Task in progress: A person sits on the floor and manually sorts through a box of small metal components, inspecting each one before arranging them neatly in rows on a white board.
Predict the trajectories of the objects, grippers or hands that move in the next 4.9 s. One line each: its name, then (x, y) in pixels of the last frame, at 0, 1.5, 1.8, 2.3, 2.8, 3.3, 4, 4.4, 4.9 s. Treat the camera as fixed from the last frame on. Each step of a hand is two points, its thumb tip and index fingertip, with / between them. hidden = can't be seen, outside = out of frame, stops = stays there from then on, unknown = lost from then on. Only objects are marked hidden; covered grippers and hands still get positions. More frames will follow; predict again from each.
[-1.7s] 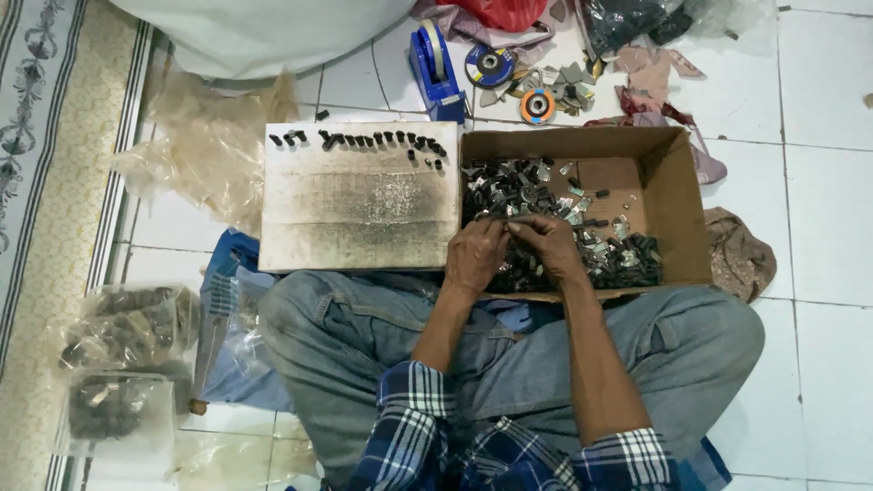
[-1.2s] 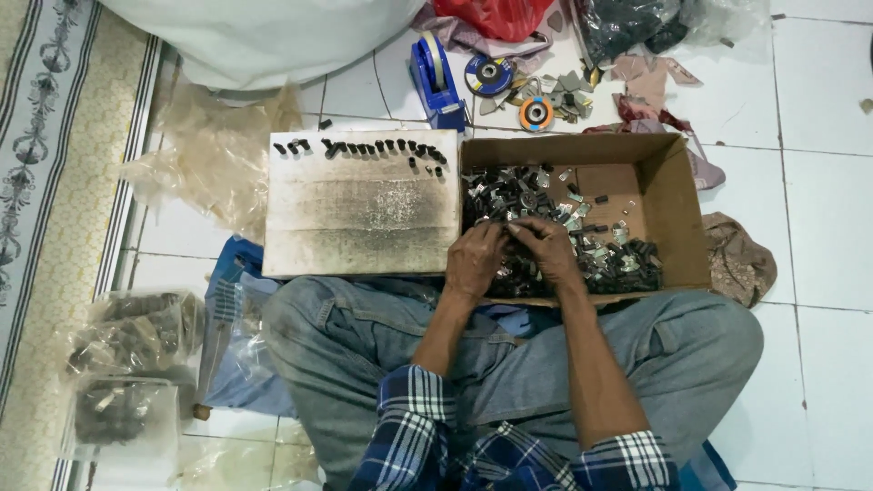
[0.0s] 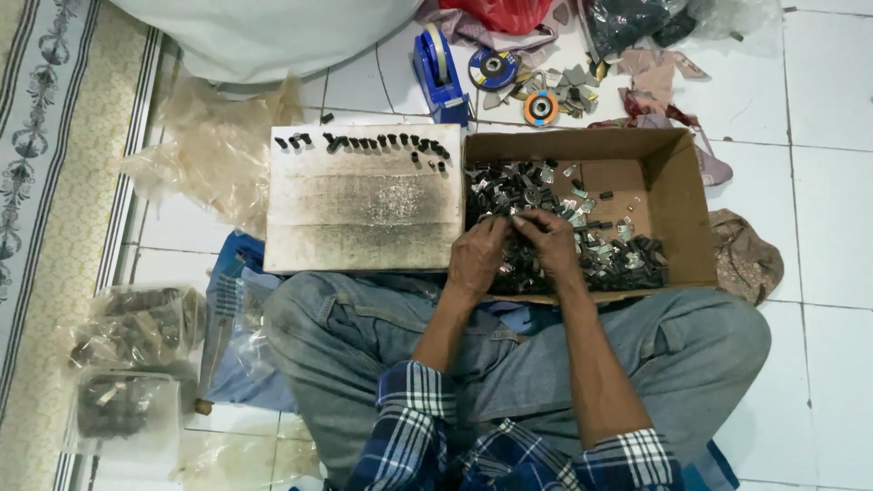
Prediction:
small black and metal clip component: (511, 218) (478, 276) (478, 287) (491, 317) (460, 273) (407, 167) (405, 150) (409, 151) (396, 151)
left hand: (502, 231)/(501, 225) (470, 278)/(475, 270) (468, 306)/(463, 285) (478, 331)/(482, 313) (453, 285)/(455, 268) (412, 192)/(394, 174) (404, 165)/(392, 151) (405, 163)/(393, 150) (505, 216)/(496, 200)
right hand: (513, 221)/(513, 217) (493, 277)/(487, 268) (495, 301)/(491, 284) (512, 328)/(500, 323) (470, 285)/(467, 270) (416, 169)/(413, 147) (418, 151)/(413, 133) (416, 152)/(410, 129) (497, 184)/(503, 160)

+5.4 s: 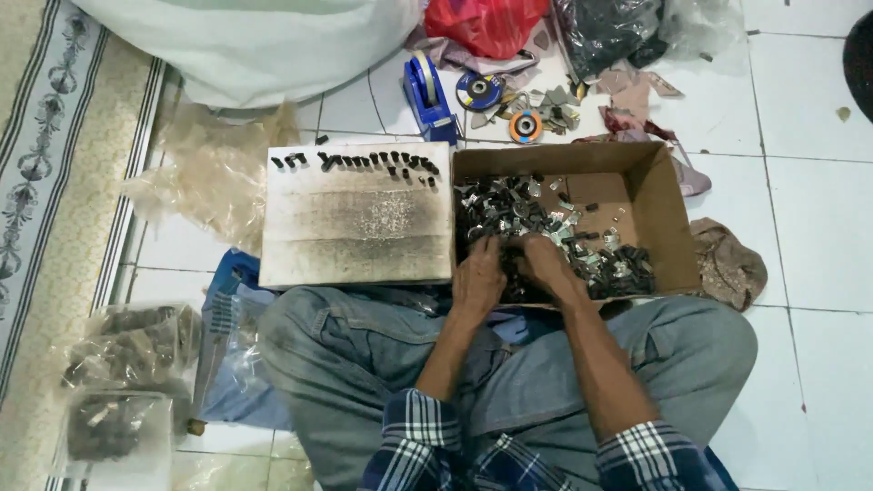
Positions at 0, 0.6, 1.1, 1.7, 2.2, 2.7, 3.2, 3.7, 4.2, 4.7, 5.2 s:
left hand: (504, 260)/(497, 249) (497, 274)/(487, 252) (503, 260)/(492, 235) (499, 266)/(492, 242) (496, 266)/(492, 250) (498, 266)/(492, 250) (507, 265)/(505, 247) (509, 242)/(506, 246) (510, 269)/(504, 246) (510, 266)/(503, 246) (510, 254)/(508, 235)
right hand: (515, 253)/(515, 245) (497, 261)/(504, 249) (520, 244)/(519, 241) (523, 263)/(529, 262) (522, 289)/(529, 275) (513, 264)/(510, 255) (517, 243)/(517, 237) (524, 237)/(519, 234) (558, 217)/(556, 210) (547, 242)/(549, 242) (522, 241)/(519, 232)

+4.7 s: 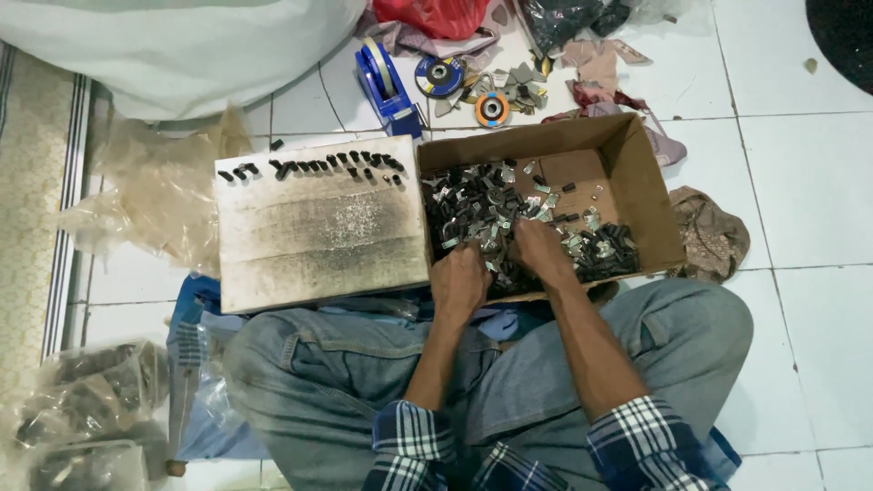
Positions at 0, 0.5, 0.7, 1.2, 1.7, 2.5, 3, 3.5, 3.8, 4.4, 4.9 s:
small black and metal clip component: hidden (491, 242) (495, 232) (487, 227) (485, 219) (490, 233) (473, 227) (401, 200) (365, 167) (355, 159) (355, 161)
left hand: (485, 269)/(477, 249) (483, 258)/(480, 238) (489, 239)/(488, 231) (473, 230)/(471, 221) (477, 230)/(474, 222) (487, 242)/(484, 232) (465, 236)/(469, 226) (400, 210)/(390, 195) (364, 199)/(356, 174) (338, 188)/(346, 162) (358, 194)/(347, 166)
right hand: (523, 239)/(524, 238) (495, 243)/(492, 233) (512, 226)/(515, 225) (504, 226)/(504, 212) (501, 224)/(498, 212) (501, 245)/(494, 236) (479, 238)/(480, 229) (408, 200)/(407, 191) (369, 168)/(362, 160) (360, 162)/(353, 152) (362, 161)/(350, 152)

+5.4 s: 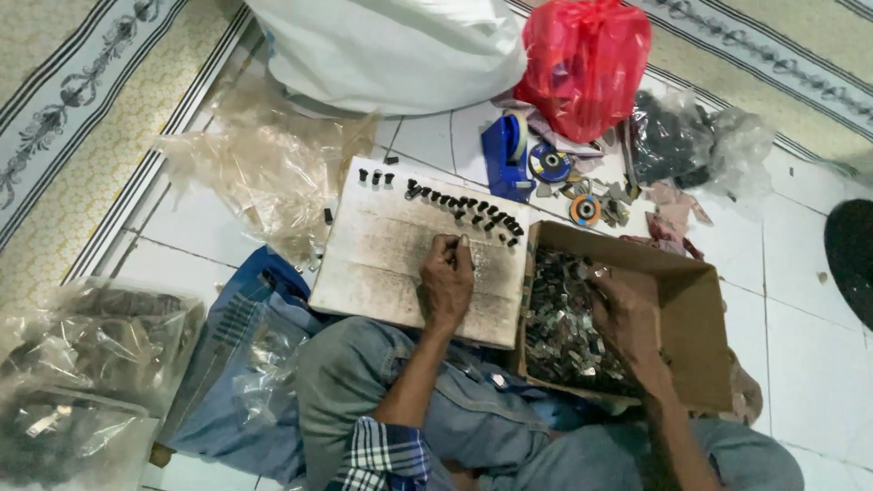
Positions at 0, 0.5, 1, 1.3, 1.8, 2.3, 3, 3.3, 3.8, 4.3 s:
left hand: (461, 240)/(463, 247) (514, 289)/(513, 282) (548, 360)/(543, 370) (542, 358)/(534, 370) (540, 352)/(536, 355) (535, 359)/(531, 360) (546, 359)/(543, 365) (556, 360)/(552, 334) (582, 362)/(578, 345) (595, 357)/(586, 346)
right hand: (591, 293)/(589, 286) (594, 360)/(590, 359) (560, 358)/(549, 333) (554, 372)/(553, 357) (546, 360)/(548, 349) (561, 371)/(555, 361) (551, 372)/(542, 372) (567, 362)/(558, 357) (583, 342)/(576, 331) (588, 335)/(581, 327)

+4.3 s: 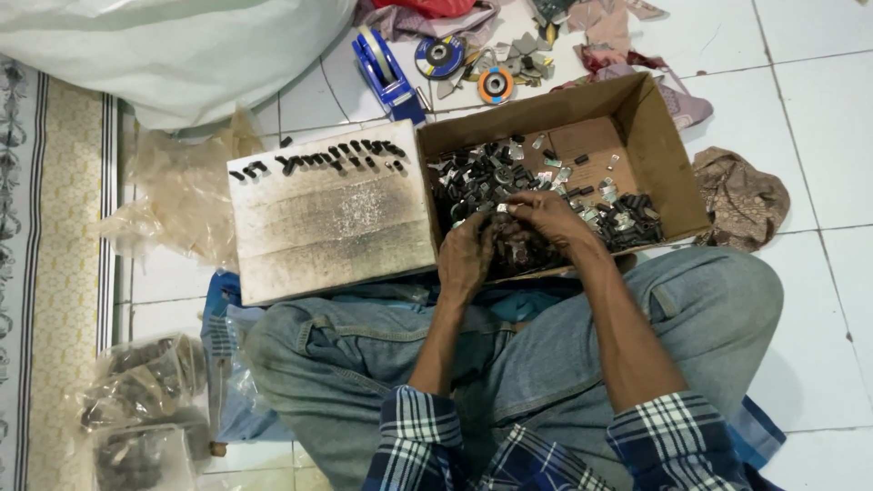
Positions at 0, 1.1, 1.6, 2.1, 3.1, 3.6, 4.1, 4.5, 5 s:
left hand: (495, 228)/(492, 221) (481, 224)/(486, 216) (471, 216)/(481, 206) (467, 231)/(465, 212) (475, 243)/(469, 229) (471, 238)/(467, 225) (472, 216)/(457, 203) (471, 218)/(472, 210) (477, 211)/(478, 209)
right hand: (506, 208)/(503, 203) (512, 197)/(510, 191) (495, 212)/(489, 201) (517, 204)/(514, 197) (532, 173)/(531, 165) (532, 180)/(535, 166) (510, 189)/(508, 165) (491, 222)/(485, 200) (496, 223)/(489, 201)

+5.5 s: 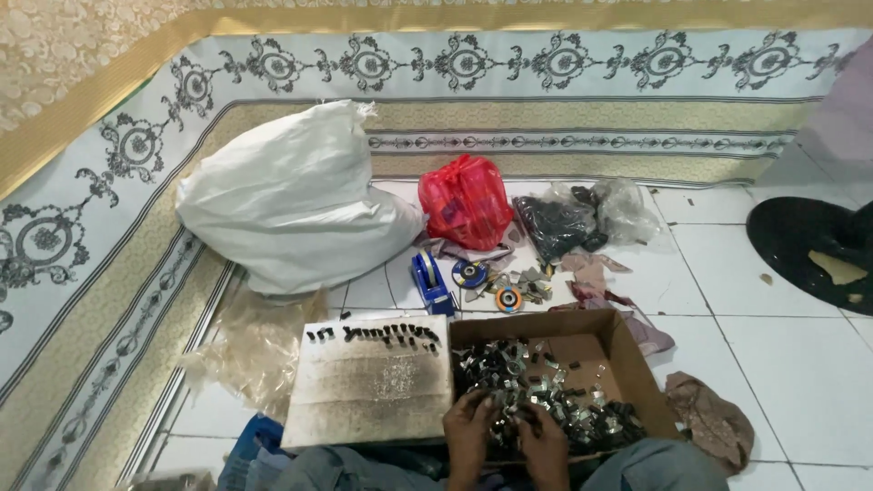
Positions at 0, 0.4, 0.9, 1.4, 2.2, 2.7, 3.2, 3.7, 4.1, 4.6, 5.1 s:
small black and metal clip component: (505, 402) (496, 408) (487, 414) (468, 441) (429, 446) (376, 346) (372, 338) stops
left hand: (489, 404)/(488, 393) (481, 410)/(487, 398) (481, 425)/(483, 408) (465, 450)/(475, 436) (430, 454)/(431, 444) (388, 384)/(372, 348) (385, 376)/(374, 340) (386, 377)/(374, 341) (385, 380)/(371, 341) (385, 381)/(377, 372) (497, 428)/(500, 400)
right hand: (520, 425)/(523, 405) (522, 422)/(520, 404) (504, 432)/(500, 415) (499, 456)/(485, 450) (451, 452)/(448, 440) (387, 348)/(386, 347) (385, 339)/(385, 338) (388, 341)/(384, 339) (391, 343)/(385, 336) (517, 368)/(517, 365) (532, 425)/(534, 424)

